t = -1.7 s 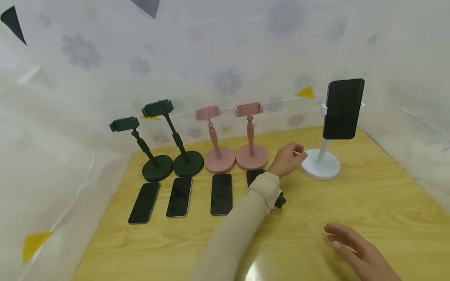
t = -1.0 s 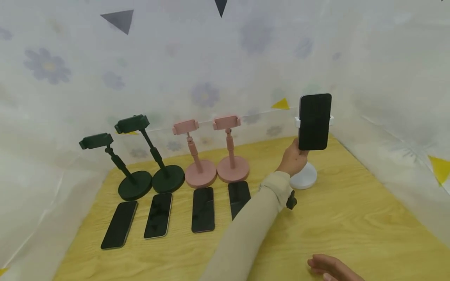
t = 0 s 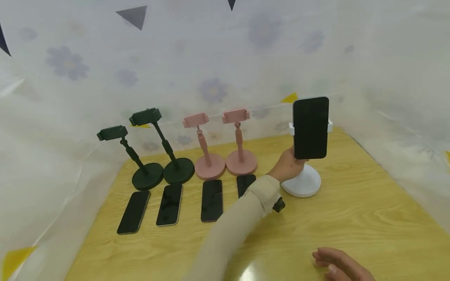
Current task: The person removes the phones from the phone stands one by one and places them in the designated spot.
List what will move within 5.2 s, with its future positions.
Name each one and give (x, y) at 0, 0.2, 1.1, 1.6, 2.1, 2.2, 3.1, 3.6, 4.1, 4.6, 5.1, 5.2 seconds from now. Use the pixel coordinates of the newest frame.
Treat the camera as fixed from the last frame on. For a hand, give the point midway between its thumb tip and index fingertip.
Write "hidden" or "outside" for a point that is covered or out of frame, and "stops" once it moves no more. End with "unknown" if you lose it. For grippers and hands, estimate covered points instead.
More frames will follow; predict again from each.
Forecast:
white phone stand: (304, 164) (288, 168) (229, 219) (236, 237) (235, 240) (235, 241) (234, 235) stops
black smartphone with light blue edge: (311, 128) (291, 128) (225, 180) (233, 200) (231, 201) (230, 201) (230, 195) (215, 208) (212, 210) (211, 207) (212, 204) (212, 203)
left hand: (309, 151) (296, 157) (234, 199) (238, 223) (239, 221) (239, 221) (243, 207) stops
right hand: (324, 256) (319, 253) (289, 253) (280, 250) (278, 245) (278, 242) (254, 179) (211, 166) (197, 172) (198, 168) stops

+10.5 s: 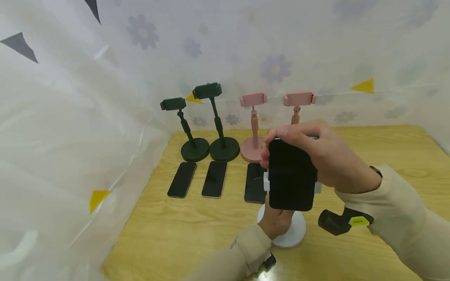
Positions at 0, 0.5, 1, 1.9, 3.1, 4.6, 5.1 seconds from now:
white phone stand: (291, 215) (291, 215) (291, 213) (289, 210) (285, 204) (286, 200) (285, 200)
black smartphone with light blue edge: (292, 174) (295, 172) (294, 171) (295, 166) (296, 160) hidden hidden
left hand: (303, 196) (303, 197) (303, 198) (302, 200) (303, 196) (298, 199) (294, 204)
right hand: (276, 140) (276, 138) (275, 136) (278, 130) (277, 124) unknown

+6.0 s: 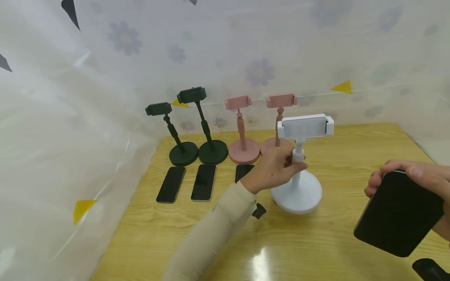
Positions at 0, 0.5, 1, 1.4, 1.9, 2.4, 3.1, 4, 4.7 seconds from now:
white phone stand: (299, 160) (319, 141) (324, 138) (320, 132) (324, 126) stops
black smartphone with light blue edge: (399, 213) (381, 235) (361, 237) (358, 236) (365, 239) (355, 231) (334, 199) (329, 192) (329, 191)
left hand: (307, 164) (328, 144) (333, 138) (326, 132) (330, 125) (316, 127) (226, 171) (202, 189) (203, 195)
right hand: (397, 171) (368, 198) (345, 212) (341, 216) (347, 217) (343, 209) (328, 176) (327, 173) (327, 193)

